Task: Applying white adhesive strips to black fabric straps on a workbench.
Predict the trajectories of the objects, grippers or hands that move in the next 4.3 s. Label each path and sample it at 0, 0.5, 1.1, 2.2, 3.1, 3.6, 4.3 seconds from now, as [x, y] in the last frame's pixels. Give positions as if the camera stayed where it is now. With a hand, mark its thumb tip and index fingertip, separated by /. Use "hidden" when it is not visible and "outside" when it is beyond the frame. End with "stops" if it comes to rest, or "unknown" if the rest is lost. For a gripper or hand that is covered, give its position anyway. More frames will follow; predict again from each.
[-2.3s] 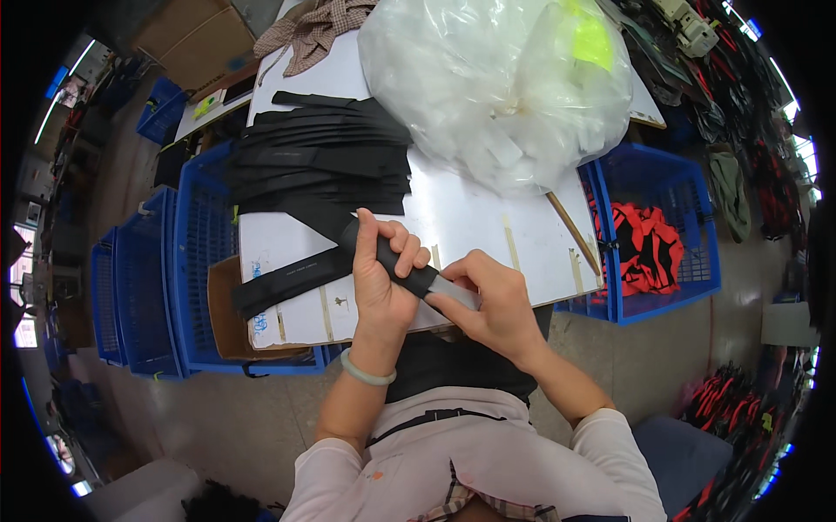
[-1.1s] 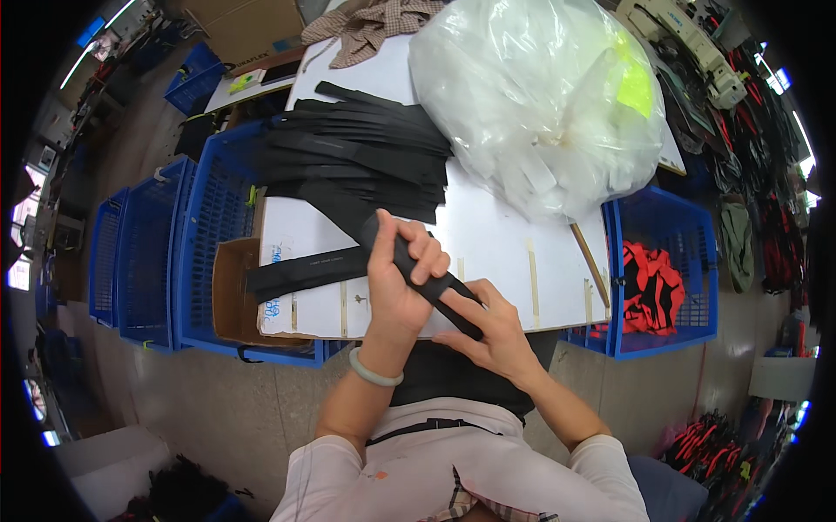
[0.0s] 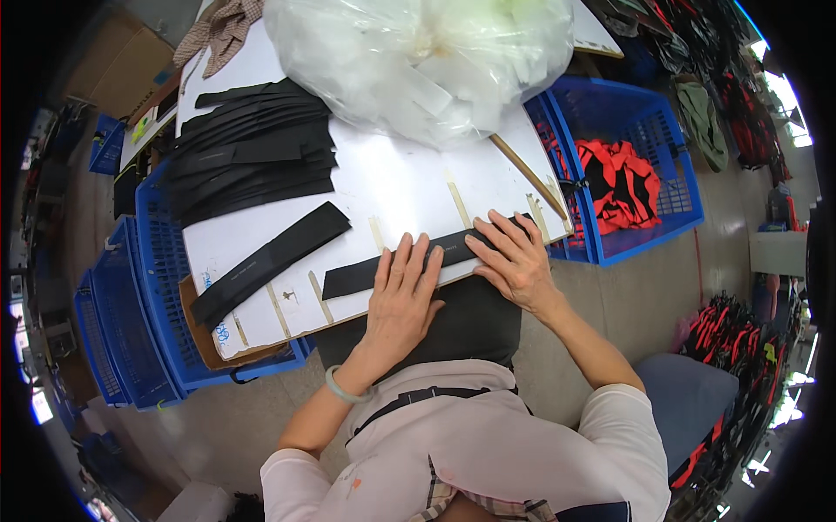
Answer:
left hand: [439, 304]/[441, 251] [439, 293]/[445, 247] [442, 290]/[452, 249] [454, 282]/[468, 252] [458, 285]/[473, 251] [444, 282]/[464, 251] [460, 283]/[472, 252]
right hand: [480, 268]/[472, 241] [489, 277]/[475, 245] [490, 269]/[473, 246] [497, 266]/[477, 244] [502, 251]/[495, 231] [506, 232]/[523, 217] [524, 230]/[539, 213]

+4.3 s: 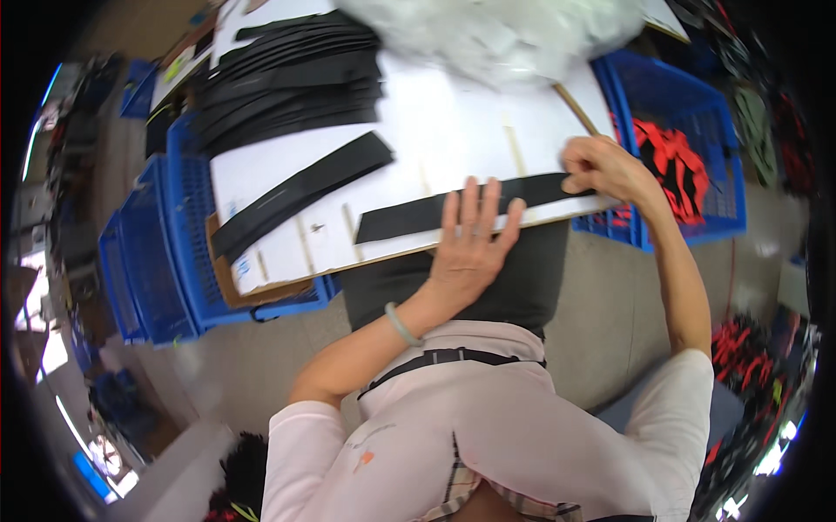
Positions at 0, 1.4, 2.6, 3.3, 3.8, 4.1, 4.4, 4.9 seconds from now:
black fabric strap: [470, 205] [297, 188] [263, 194] stops
black fabric strap: hidden [239, 107] [293, 150] [352, 100] [354, 106] [359, 97] [326, 142] [330, 127]
left hand: [499, 235]/[516, 203] [307, 199]/[307, 157] [298, 133]/[332, 114] [323, 73]/[359, 69] [311, 79]/[364, 94] [379, 79]/[406, 96] [306, 88]/[335, 125] [372, 106]/[375, 134]
right hand: [573, 189]/[591, 173] [476, 104]/[466, 100] [392, 191]/[408, 191] [422, 155]/[438, 128] [420, 170]/[439, 137] [425, 178]/[441, 146] [470, 55]/[489, 46] [472, 40]/[480, 29]

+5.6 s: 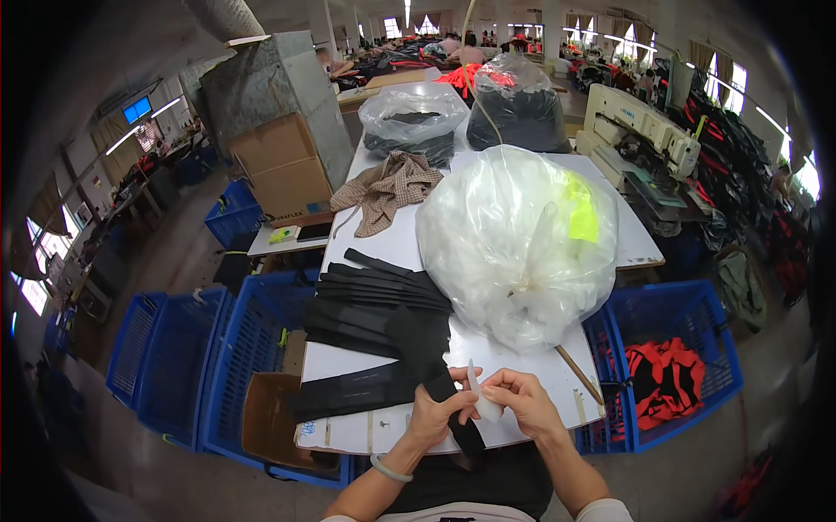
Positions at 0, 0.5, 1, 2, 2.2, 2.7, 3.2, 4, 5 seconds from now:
black fabric strap: [434, 375] [438, 386] [414, 374] [414, 392] [412, 386] [409, 387] [406, 380] [457, 399] [430, 387]
white strip: [482, 395] [468, 389] [462, 417] [462, 417] [450, 411] [439, 408] hidden hidden hidden
left hand: [474, 393]/[479, 373] [477, 391]/[477, 387] [399, 339]/[417, 362] [382, 355]/[408, 373] [387, 355]/[413, 376] [381, 353]/[407, 371] [402, 363]/[432, 382] [501, 423]/[497, 393] [436, 366]/[451, 391]
right hand: [487, 391]/[482, 391] [473, 413]/[487, 403] [472, 429]/[483, 422] [465, 431]/[480, 420] [453, 425]/[464, 416] [443, 439]/[447, 415] [465, 430]/[471, 407] [464, 405]/[467, 392] [470, 431]/[484, 416]

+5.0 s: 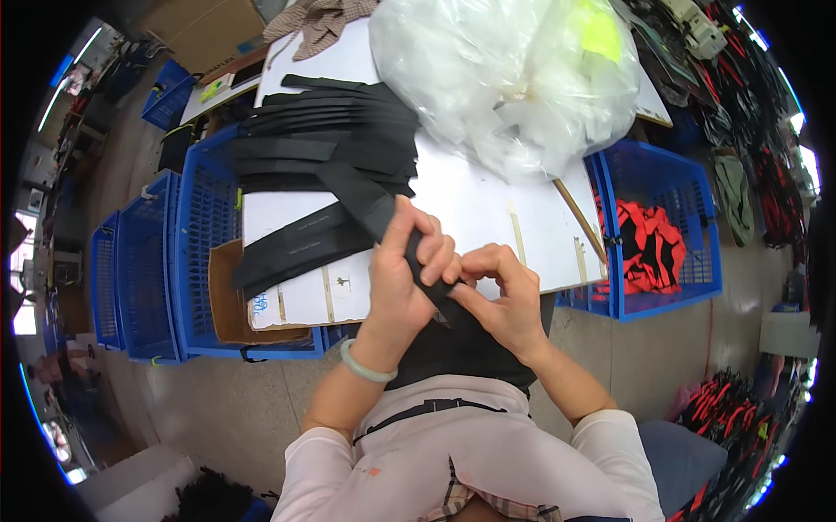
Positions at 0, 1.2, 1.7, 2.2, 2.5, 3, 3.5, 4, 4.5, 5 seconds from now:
black fabric strap: [392, 228] [397, 230] [410, 226] [442, 233] [402, 233] [482, 276] [481, 275] [479, 278] stops
left hand: [397, 199]/[422, 233] [399, 217]/[467, 233] [373, 209]/[440, 216] [453, 252]/[484, 254] [390, 229]/[444, 220] [476, 322]/[493, 278] [482, 312]/[505, 277] [487, 320]/[505, 276] [488, 316]/[511, 277] [496, 311]/[510, 279]
right hand: [450, 287]/[468, 267] [490, 297]/[478, 276] [491, 264]/[492, 238] [455, 261]/[463, 249] [464, 299]/[466, 272] [517, 295]/[517, 275] [527, 299]/[535, 274] [526, 299]/[537, 274] stops

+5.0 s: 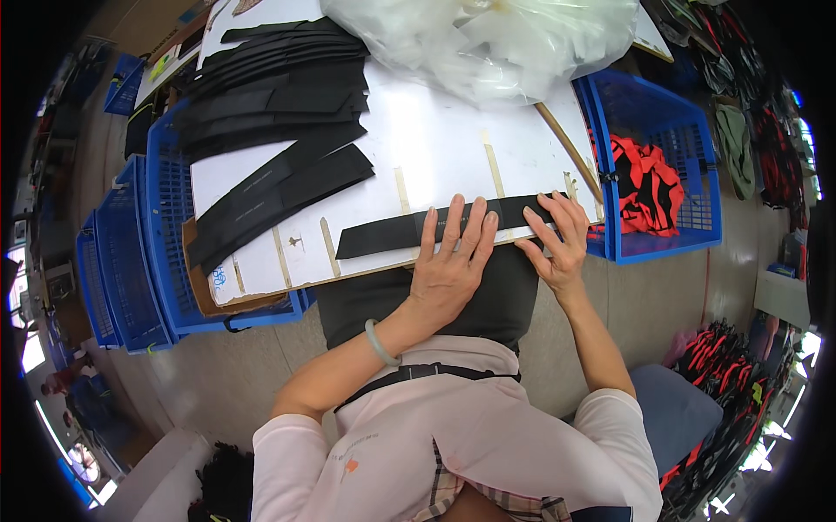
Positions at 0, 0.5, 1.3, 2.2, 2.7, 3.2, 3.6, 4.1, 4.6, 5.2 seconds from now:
black fabric strap: [451, 223] [456, 222] [453, 222] [279, 193] [256, 197] stops
black fabric strap: hidden [250, 101] [250, 101] [248, 101] [231, 170] [305, 159] [387, 154] [379, 157] [353, 137] [324, 177]
left hand: [477, 257]/[490, 220] [487, 250]/[495, 214] [490, 252]/[501, 213] [303, 206]/[301, 179] [242, 140]/[262, 116] [311, 127]/[339, 129] [399, 129]/[418, 142] [385, 118]/[406, 125] [331, 102]/[369, 107] [351, 148]/[360, 180]
right hand: [519, 243]/[529, 213] [398, 233]/[397, 217] [380, 237]/[386, 227] [283, 103]/[283, 86] [319, 164]/[304, 128] [422, 171]/[428, 185] [458, 195]/[480, 215] [439, 206]/[446, 216] [411, 204]/[439, 171] [461, 46]/[468, 44]

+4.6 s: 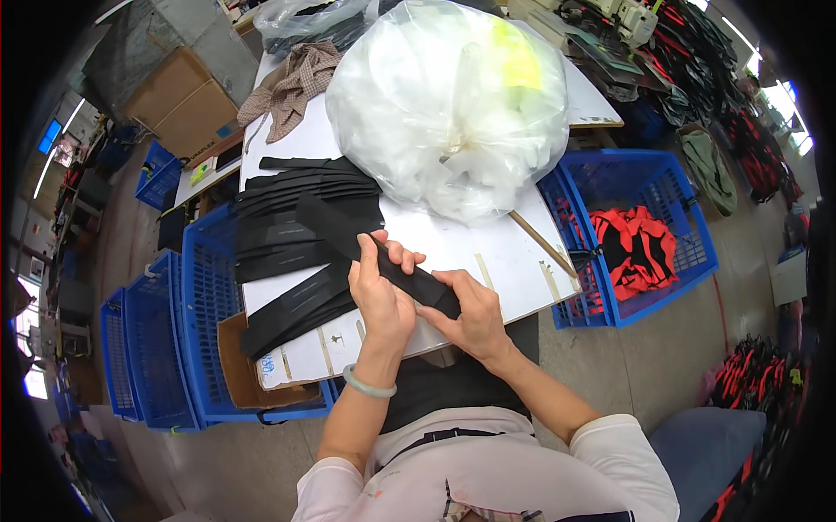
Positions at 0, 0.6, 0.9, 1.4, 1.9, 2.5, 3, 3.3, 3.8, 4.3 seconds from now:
black fabric strap: [380, 260] [361, 288] [364, 294] [391, 285] [387, 289] [384, 283] [385, 288] [382, 286] [377, 286] [372, 284]
white strip: hidden hidden [462, 205] [442, 300] [440, 301] [434, 299] [439, 293] [438, 321] [430, 312] [413, 312]
left hand: [362, 235]/[387, 237] [377, 267]/[385, 290] [390, 280]/[397, 291] [439, 306]/[436, 282] [439, 317]/[439, 279] [431, 292]/[435, 287] [375, 254]/[395, 270] [360, 254]/[384, 271] [343, 254]/[370, 268] [340, 257]/[371, 271]
right hand: [423, 305]/[440, 279] [447, 176]/[452, 172] [482, 218]/[484, 222] [460, 306]/[452, 311] [455, 294]/[467, 314] [445, 316]/[447, 295] [444, 310]/[455, 302] [438, 329]/[455, 319] [452, 330]/[462, 316] [428, 330]/[426, 314]

